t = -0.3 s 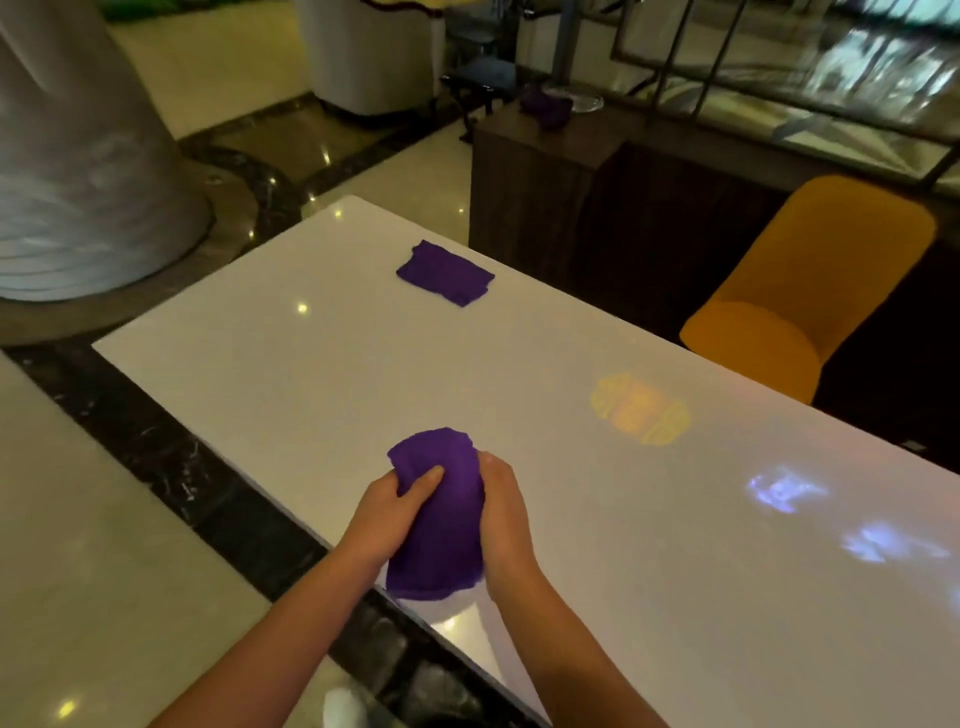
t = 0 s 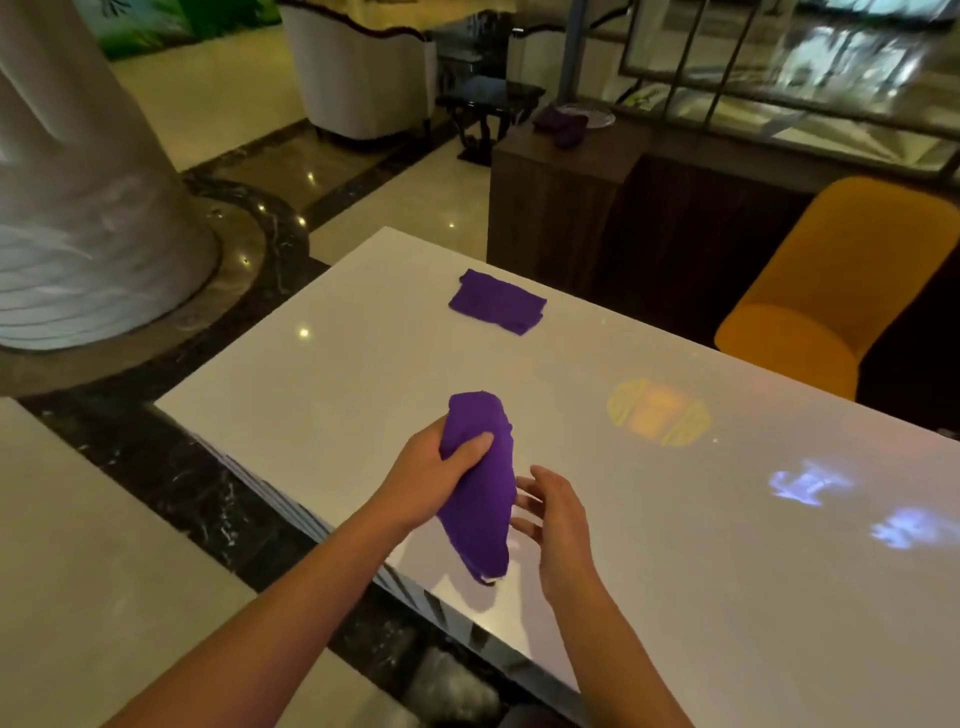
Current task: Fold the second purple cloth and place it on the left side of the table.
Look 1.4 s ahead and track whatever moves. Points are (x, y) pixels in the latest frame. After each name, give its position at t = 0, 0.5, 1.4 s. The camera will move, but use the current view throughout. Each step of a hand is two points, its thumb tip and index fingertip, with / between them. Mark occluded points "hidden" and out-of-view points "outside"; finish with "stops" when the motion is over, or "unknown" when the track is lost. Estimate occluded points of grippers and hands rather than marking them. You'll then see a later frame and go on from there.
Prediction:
folded purple cloth: (478, 483) (386, 354) (401, 253)
left hand: (487, 429)/(490, 428) (372, 297)/(361, 277) (388, 245)/(394, 236)
right hand: (534, 471)/(523, 471) (420, 346)/(443, 328) (419, 258)/(436, 234)

